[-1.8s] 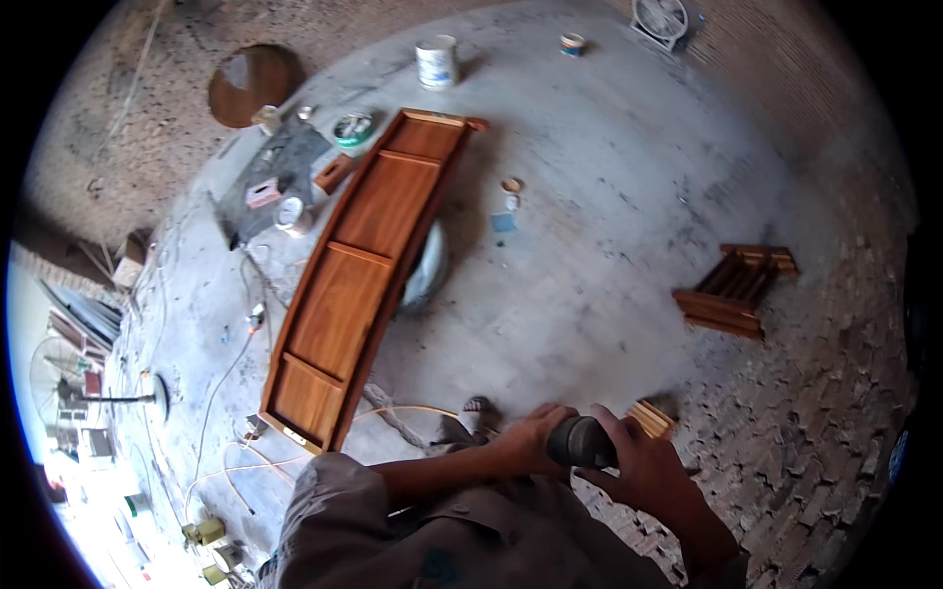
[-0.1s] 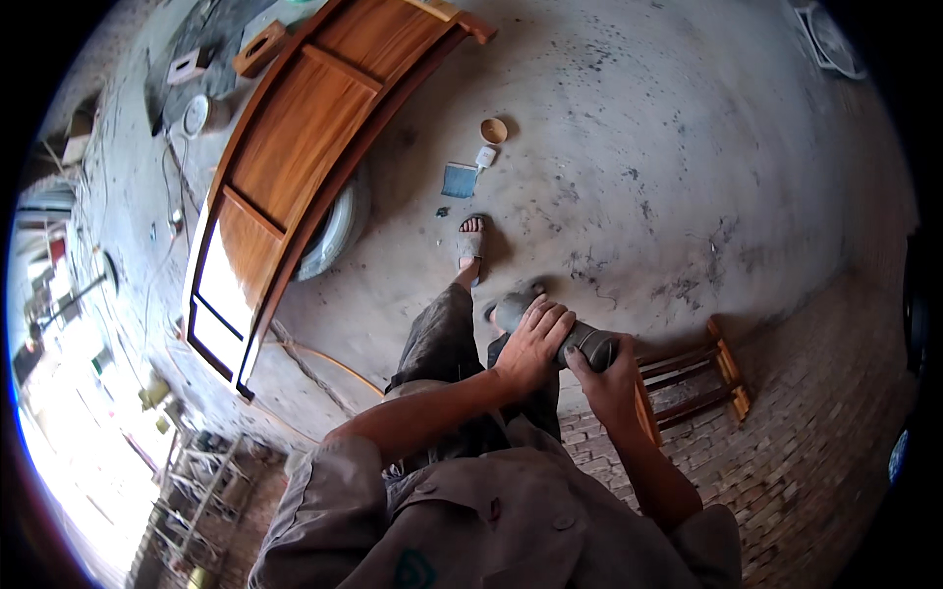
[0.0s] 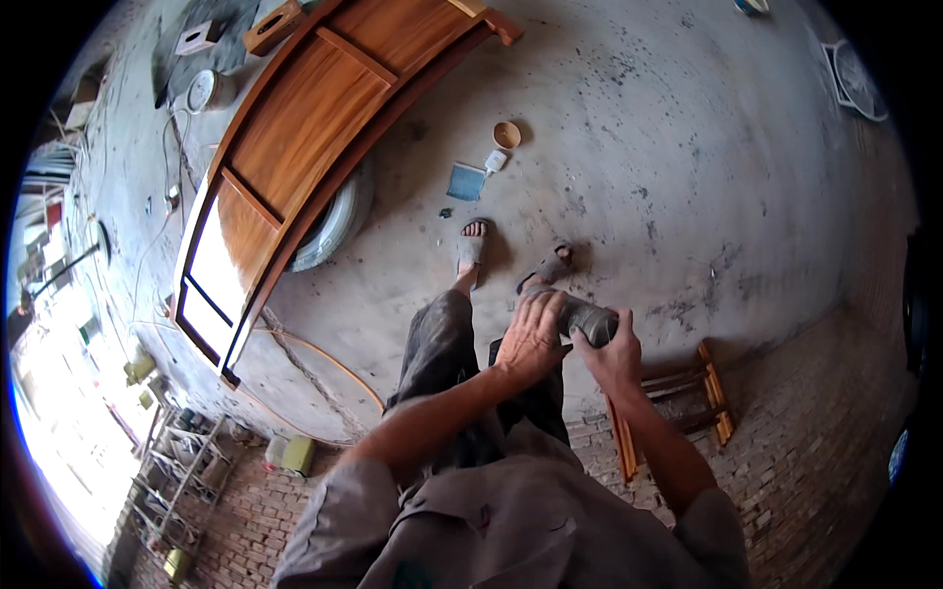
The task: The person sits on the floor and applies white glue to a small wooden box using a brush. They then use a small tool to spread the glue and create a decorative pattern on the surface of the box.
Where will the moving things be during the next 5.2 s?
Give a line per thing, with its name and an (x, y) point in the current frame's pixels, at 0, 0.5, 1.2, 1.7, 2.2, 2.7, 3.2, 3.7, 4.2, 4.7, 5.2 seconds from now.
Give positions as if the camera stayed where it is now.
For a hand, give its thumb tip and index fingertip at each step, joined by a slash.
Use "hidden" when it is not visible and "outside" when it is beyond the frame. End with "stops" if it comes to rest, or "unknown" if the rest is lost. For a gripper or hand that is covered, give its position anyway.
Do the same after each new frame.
dark grey drinking bottle: (578, 317) (601, 178) (579, 179) stops
small round tub of brown filler: (507, 135) (507, 135) (507, 135) (507, 135) (507, 135) (509, 142) (488, 185) (504, 342) (461, 482) (445, 501) (452, 511)
white glue bottle with printed label: (495, 162) (495, 162) (495, 162) (498, 176) (507, 140) (520, 138) (502, 177) (511, 324) outside hidden outside
left hand: (568, 345)/(563, 298) (502, 322)/(487, 321) (501, 318)/(486, 317) (498, 318)/(483, 313) (496, 318)/(481, 316) (495, 319)/(481, 317) (498, 304)/(476, 299) (515, 336)/(484, 306) (462, 467)/(423, 451) (441, 492)/(415, 476) (450, 501)/(420, 480)
right hand: (578, 332)/(609, 314) (599, 173)/(625, 161) (532, 187)/(520, 176) (508, 176)/(500, 172) (506, 143)/(517, 142) (517, 143)/(529, 135) (503, 185)/(510, 172) (527, 318)/(517, 296) outside unknown

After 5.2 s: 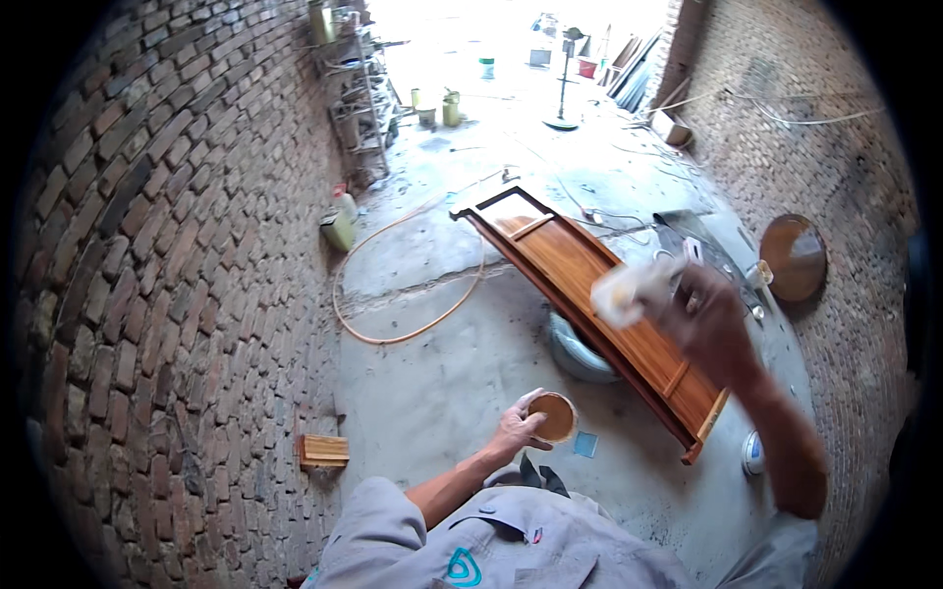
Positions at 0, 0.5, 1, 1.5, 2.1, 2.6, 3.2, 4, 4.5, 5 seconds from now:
small round tub of brown filler: (550, 417) (548, 441) (561, 442) (544, 429) (400, 359) (389, 195) (383, 126) (450, 72) (486, 64) (539, 72)
white glue bottle with printed label: (631, 292) (570, 427) (570, 435) (551, 422) (399, 352) (391, 193) (383, 126) (451, 72) (488, 65) (542, 73)
left hand: (544, 416)/(543, 394) (544, 443)/(545, 417) (563, 446)/(565, 421) (540, 431)/(544, 404) (400, 359)/(392, 349) (384, 198)/(381, 199) (381, 130)/(379, 131) (449, 72)/(450, 73) (484, 64)/(490, 64) (537, 73)/(544, 74)
right hand: (643, 304)/(649, 283) (579, 430)/(588, 418) (575, 441)/(584, 432) (587, 511)/(583, 508) (521, 412)/(517, 415) (518, 400)/(520, 406) (485, 189)/(484, 196) (494, 145)/(493, 151) (486, 154)/(482, 159) (506, 151)/(502, 156)

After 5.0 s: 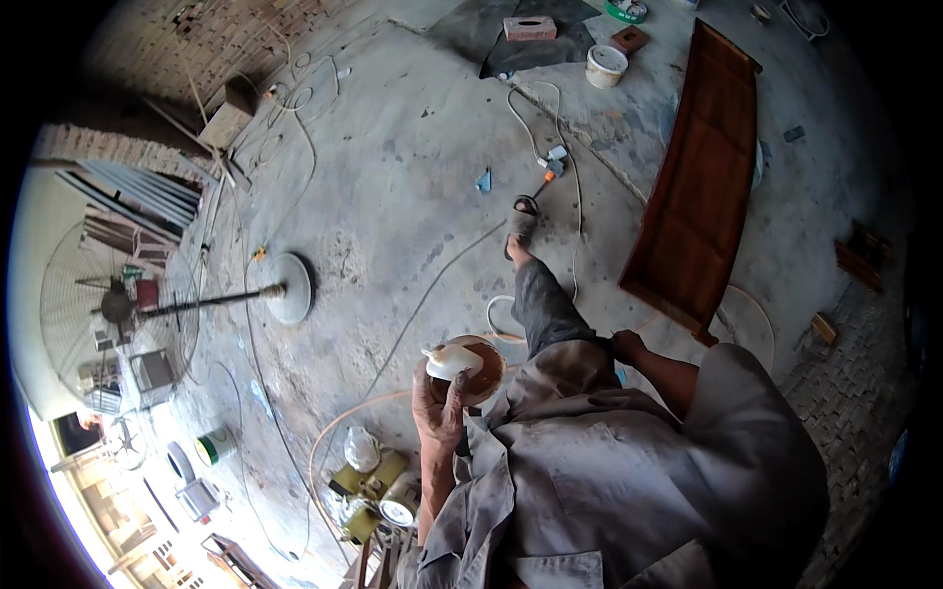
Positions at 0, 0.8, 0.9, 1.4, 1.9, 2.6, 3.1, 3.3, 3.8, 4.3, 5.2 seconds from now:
small round tub of brown filler: (469, 370) (477, 133) (479, 138) (475, 156) (453, 113) (441, 33) hidden hidden hidden outside outside
white glue bottle with printed label: (451, 361) (463, 147) (466, 151) (462, 167) (447, 122) (448, 30) outside outside outside outside outside
white glue bottle: (557, 153) (557, 153) (556, 158) (561, 165) (513, 108) (458, 24) outside outside outside outside outside
left hand: (462, 378)/(441, 353) (471, 158)/(458, 144) (472, 158)/(463, 150) (463, 169)/(456, 167) (453, 138)/(447, 128) (449, 43)/(451, 39) outside outside outside outside outside
right hand: (608, 345)/(613, 348) (562, 152)/(556, 148) (563, 160)/(557, 157) (569, 162)/(565, 159) (510, 114)/(518, 110) (464, 33)/(459, 24) outside outside outside outside outside

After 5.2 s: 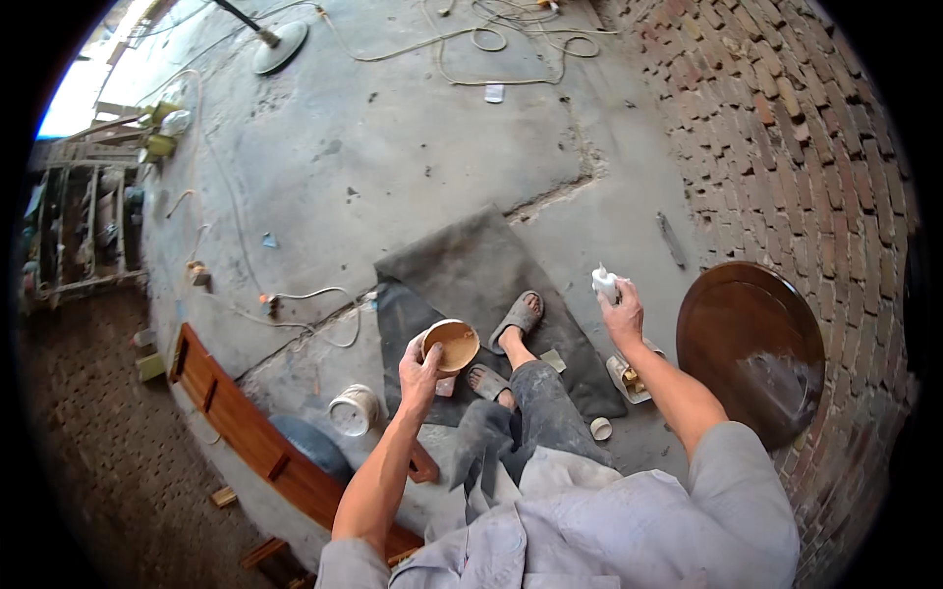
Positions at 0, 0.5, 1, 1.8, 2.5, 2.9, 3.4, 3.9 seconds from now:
small round tub of brown filler: (451, 346) (485, 324) (540, 257) (553, 242) stops
white glue bottle with printed label: (603, 278) (584, 254) (586, 254) (597, 245) stops
white glue bottle: (607, 292) (575, 264) (573, 259) (593, 264) (587, 266) (587, 266) (587, 266) hidden
left hand: (440, 345)/(435, 333) (480, 328)/(475, 324) (535, 256)/(530, 258) (457, 227)/(455, 216) (378, 285)/(373, 274) (401, 277)/(394, 265) (400, 315)/(394, 303) (419, 381)/(406, 371)
right hand: (602, 296)/(612, 282) (579, 264)/(589, 260) (575, 263)/(584, 258) (599, 268)/(605, 267) (575, 317)/(580, 311) (520, 349)/(518, 351) (511, 298)/(508, 300) (523, 318)/(519, 320)

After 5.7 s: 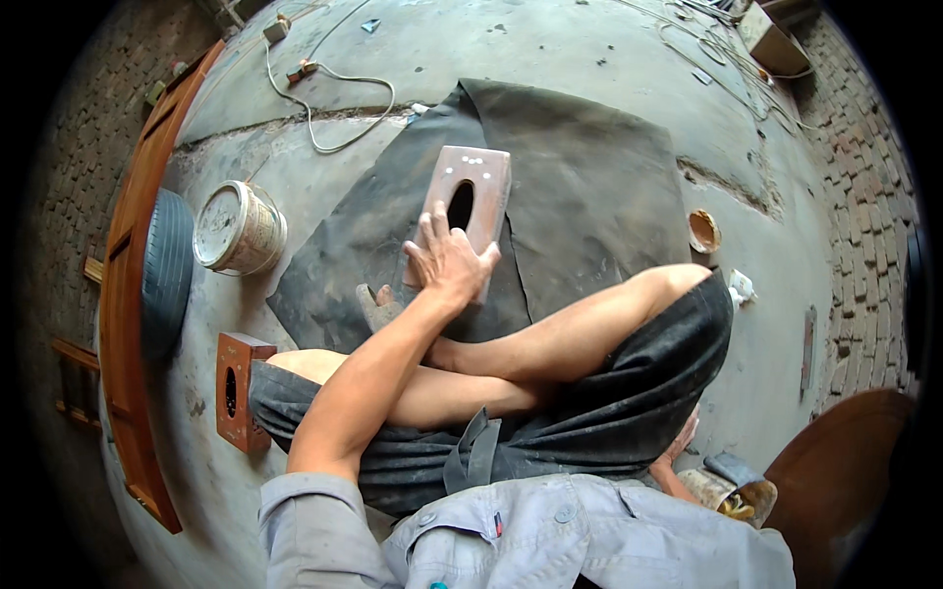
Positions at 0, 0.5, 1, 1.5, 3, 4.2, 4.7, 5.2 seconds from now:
white glue bottle: (723, 306) (723, 306) (723, 306) (723, 306) (723, 306) (736, 254) (742, 287) (690, 285)
pinkish wooden tissue box with white dots: (461, 218) (471, 223) (470, 227) (470, 226) (456, 232) (487, 221) stops
left hand: (495, 251)/(458, 231) (476, 203)/(452, 171) (458, 179)/(453, 194) (457, 195)/(458, 203) (417, 205)/(417, 207) (738, 253)/(734, 237) (744, 282)/(735, 274) (739, 292)/(724, 290)
right hand: (661, 415)/(689, 398) (669, 422)/(691, 411) (685, 389)/(684, 380) (675, 390)/(677, 381) (735, 320)/(745, 314) (657, 392)/(662, 375) (780, 364)/(772, 354) (782, 350)/(775, 346)

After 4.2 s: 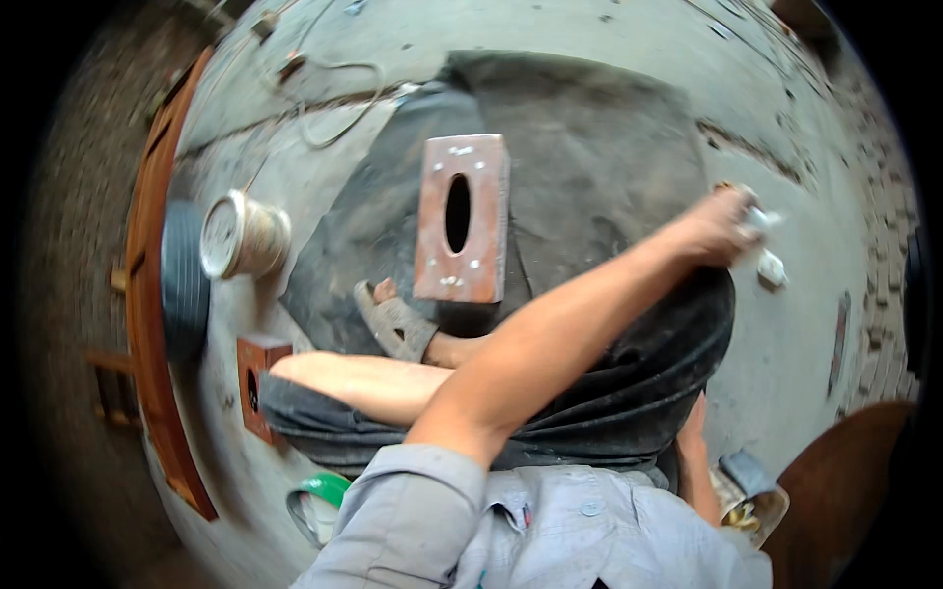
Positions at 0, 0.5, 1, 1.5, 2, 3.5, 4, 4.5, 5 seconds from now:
white glue bottle: (756, 224) (764, 260) (705, 259) (703, 263) (701, 265) (717, 248) (716, 233) (718, 216) (721, 230)
small yellow-handled knife: hidden (793, 341) (794, 333) (791, 326) (790, 326) (791, 274) (772, 256) (804, 255) (785, 244)
left hand: (753, 236)/(748, 215) (762, 267)/(752, 256) (756, 280)/(740, 276) (756, 282)/(736, 283) (754, 283)/(735, 284) (774, 280)/(772, 262) (771, 255)/(765, 238) (770, 259)/(763, 223) (776, 271)/(766, 252)
right hand: (671, 383)/(677, 362) (804, 350)/(797, 339) (805, 341)/(798, 335) (802, 333)/(793, 326) (801, 334)/(790, 328) (795, 301)/(803, 277) (800, 268)/(802, 257) (806, 270)/(808, 260) (793, 264)/(797, 253)

